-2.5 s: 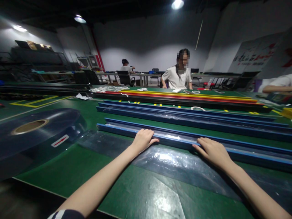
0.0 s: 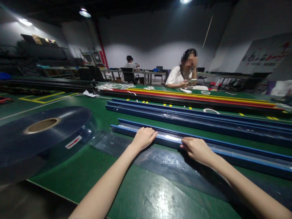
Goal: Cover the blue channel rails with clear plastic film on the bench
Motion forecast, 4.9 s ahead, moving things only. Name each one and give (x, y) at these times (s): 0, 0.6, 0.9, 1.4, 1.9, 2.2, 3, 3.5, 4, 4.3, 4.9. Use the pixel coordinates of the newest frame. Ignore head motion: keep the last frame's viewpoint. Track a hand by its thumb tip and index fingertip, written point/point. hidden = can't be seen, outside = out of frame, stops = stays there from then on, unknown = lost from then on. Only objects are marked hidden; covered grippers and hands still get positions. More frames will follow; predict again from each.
blue channel rail: (198, 145) (229, 155) (230, 155) (228, 153) (217, 152) (230, 154) (271, 164) (259, 156) (222, 140) (214, 137) (204, 128)
left hand: (157, 133)/(153, 136) (157, 134)/(154, 138) (155, 133)/(152, 137) (147, 128)/(144, 134) (135, 121)/(134, 127) (134, 120)/(133, 124) (216, 156)/(208, 138) (187, 144)/(183, 131) (149, 127)/(150, 119) (146, 125)/(147, 117) (138, 119)/(136, 111)
right hand: (182, 145)/(185, 149) (217, 155)/(218, 158) (216, 156)/(215, 153) (182, 149)/(185, 149) (153, 147)/(152, 140) (162, 143)/(157, 134) (247, 162)/(244, 145) (218, 152)/(218, 137) (233, 148)/(231, 136) (230, 144)/(228, 133) (214, 134)/(211, 125)

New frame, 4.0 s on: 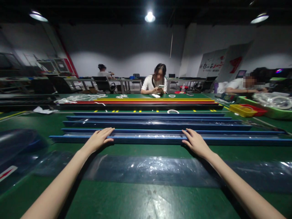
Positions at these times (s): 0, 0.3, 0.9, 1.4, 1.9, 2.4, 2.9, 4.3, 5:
blue channel rail: (167, 137) (162, 136) (157, 131) (153, 129) (155, 128) (162, 131) stops
blue channel rail: (148, 114) (148, 114) (148, 114) (148, 114) (148, 114) (148, 114) (153, 114) (160, 132) (162, 137)
left hand: (114, 138)/(115, 130) (110, 136)/(112, 128) (103, 131)/(102, 124) (102, 129)/(101, 122) (101, 128)/(100, 119) (135, 115)/(134, 113) (138, 114)/(138, 116) (136, 127)/(138, 127) (144, 131)/(144, 133)
right hand: (182, 141)/(181, 131) (181, 138)/(180, 129) (170, 133)/(168, 125) (166, 130)/(165, 122) (161, 129)/(163, 122) (163, 116)/(164, 113) (164, 114)/(164, 115) (179, 126)/(176, 127) (183, 132)/(180, 133)

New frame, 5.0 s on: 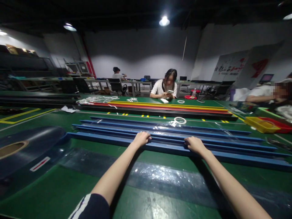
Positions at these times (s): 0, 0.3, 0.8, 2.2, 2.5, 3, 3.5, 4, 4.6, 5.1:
blue channel rail: (167, 146) (165, 146) (163, 147) (166, 148) (166, 148) (166, 148) (167, 147) (165, 147) (164, 148) (155, 148)
clear plastic film strip: (167, 127) (167, 127) (166, 128) (176, 122) (173, 116) (156, 130) (159, 141) (160, 141) (159, 142) (151, 142)
left hand: (150, 138)/(149, 139) (148, 138)/(146, 139) (148, 138)/(146, 138) (148, 112)/(154, 106) (125, 106)/(128, 97) (99, 110)/(99, 102) (106, 139)/(110, 132) (157, 152)/(162, 138) (158, 150)/(162, 142) (140, 149)/(141, 139)
right hand: (188, 143)/(186, 143) (184, 144)/(183, 144) (214, 128)/(224, 123) (247, 132)/(244, 131) (260, 136)/(260, 123) (227, 157)/(217, 147) (230, 162)/(221, 150) (205, 158)/(201, 143) (197, 159)/(195, 144) (172, 157)/(173, 142)

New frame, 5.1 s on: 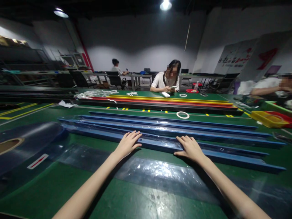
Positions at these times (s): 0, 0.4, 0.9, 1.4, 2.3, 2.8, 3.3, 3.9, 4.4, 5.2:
blue channel rail: (157, 144) (147, 141) (148, 140) (150, 142) (150, 141) (145, 140) (140, 139) (130, 139) (129, 138) (132, 138)
clear plastic film strip: (153, 137) (145, 137) (146, 135) (156, 130) (158, 138) (151, 136) (146, 136) (137, 135) stops
left hand: (142, 144)/(143, 134) (126, 140)/(130, 132) (116, 135)/(124, 131) (123, 128)/(126, 127) (134, 130)/(132, 129) (175, 153)/(175, 138) (171, 152)/(177, 139) (147, 148)/(153, 135) (160, 152)/(167, 137) (189, 156)/(193, 152)
right hand: (175, 152)/(176, 138) (159, 151)/(162, 136) (167, 143)/(168, 137) (199, 135)/(207, 138) (193, 137)/(199, 137) (191, 138)/(193, 139) (201, 158)/(192, 138) (172, 154)/(169, 133) (209, 160)/(207, 145) (221, 162)/(212, 153)

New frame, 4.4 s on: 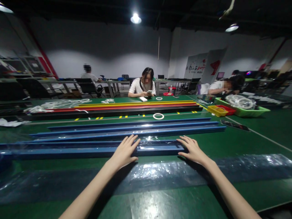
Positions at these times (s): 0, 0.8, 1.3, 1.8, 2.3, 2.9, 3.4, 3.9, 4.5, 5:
left hand: (137, 157)/(142, 140) (162, 154)/(166, 149) (164, 151)/(166, 147) (159, 151)/(160, 148) (159, 151)/(160, 149) (159, 151)/(159, 149) (159, 151)/(158, 149) (159, 152)/(158, 149) (160, 152)/(155, 150) (156, 152)/(152, 153)
right hand: (180, 153)/(177, 140) (187, 152)/(181, 147) (188, 150)/(182, 147) (187, 149)/(183, 149) (187, 149)/(184, 149) (187, 149)/(184, 150) (187, 149)/(185, 153) stops

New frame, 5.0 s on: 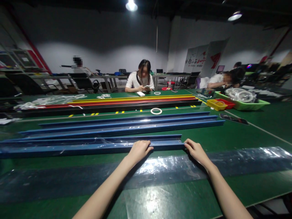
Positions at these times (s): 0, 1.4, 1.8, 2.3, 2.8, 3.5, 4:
blue channel rail: (99, 147) (99, 146) (107, 145) (109, 145) (113, 145) (118, 145) (117, 144)
clear plastic film strip: (105, 142) (102, 141) (108, 140) (110, 141) (113, 140) (118, 141) (118, 140)
left hand: (153, 147)/(149, 148) (135, 149)/(135, 145) (143, 148)/(141, 146) (142, 148)/(140, 147) (137, 148)/(135, 146) (135, 150)/(135, 144) (135, 149)/(135, 144)
right hand: (185, 144)/(185, 147) (160, 138)/(165, 143) (172, 136)/(175, 141) (173, 135)/(175, 140) (178, 134)/(181, 140) (185, 133)/(187, 139) (183, 134)/(185, 139)

